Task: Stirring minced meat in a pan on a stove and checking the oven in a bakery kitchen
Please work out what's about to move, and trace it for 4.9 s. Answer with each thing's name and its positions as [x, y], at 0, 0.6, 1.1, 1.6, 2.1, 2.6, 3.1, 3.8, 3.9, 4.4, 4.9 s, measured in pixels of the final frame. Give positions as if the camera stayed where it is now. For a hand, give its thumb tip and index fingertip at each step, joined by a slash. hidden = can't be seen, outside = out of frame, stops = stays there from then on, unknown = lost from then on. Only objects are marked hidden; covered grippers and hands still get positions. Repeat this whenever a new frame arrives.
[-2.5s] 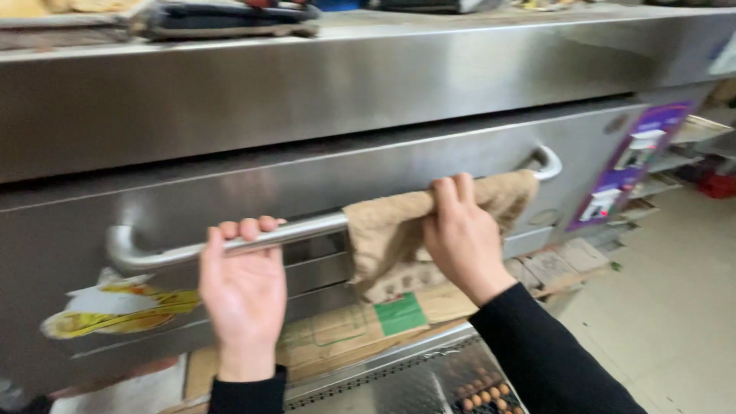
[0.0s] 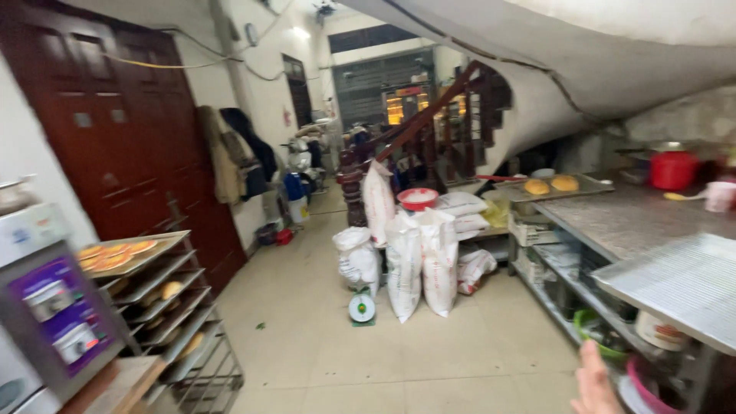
right hand: [628, 368]/[606, 348] outside unknown

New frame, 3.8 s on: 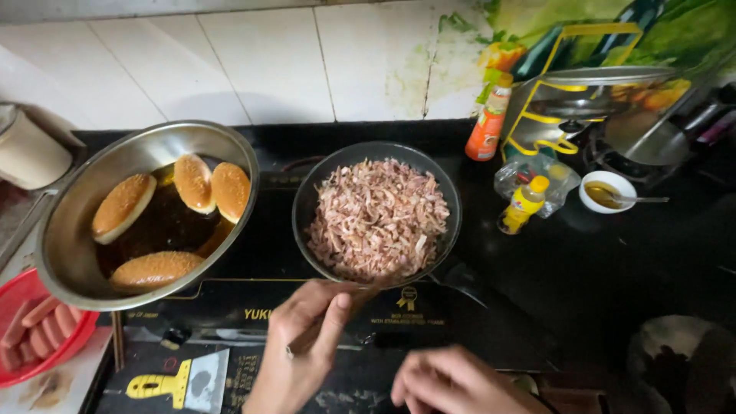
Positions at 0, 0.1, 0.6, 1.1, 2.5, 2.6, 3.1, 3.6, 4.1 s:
pair of wooden chopsticks: [342, 310] [349, 290] [351, 224] [366, 183] [399, 221] [411, 250] [343, 178] [374, 244] [341, 193]
left hand: [347, 300]/[361, 297] [362, 295]/[369, 282] [373, 225]/[368, 239] [380, 174]/[372, 195] [418, 231]/[420, 242] [426, 250]/[433, 259] [352, 172]/[355, 185] [390, 261]/[392, 279] [348, 185]/[354, 191]
right hand: [401, 366]/[399, 398] [424, 380]/[422, 398] [504, 314]/[510, 296] [500, 314]/[506, 294] stops

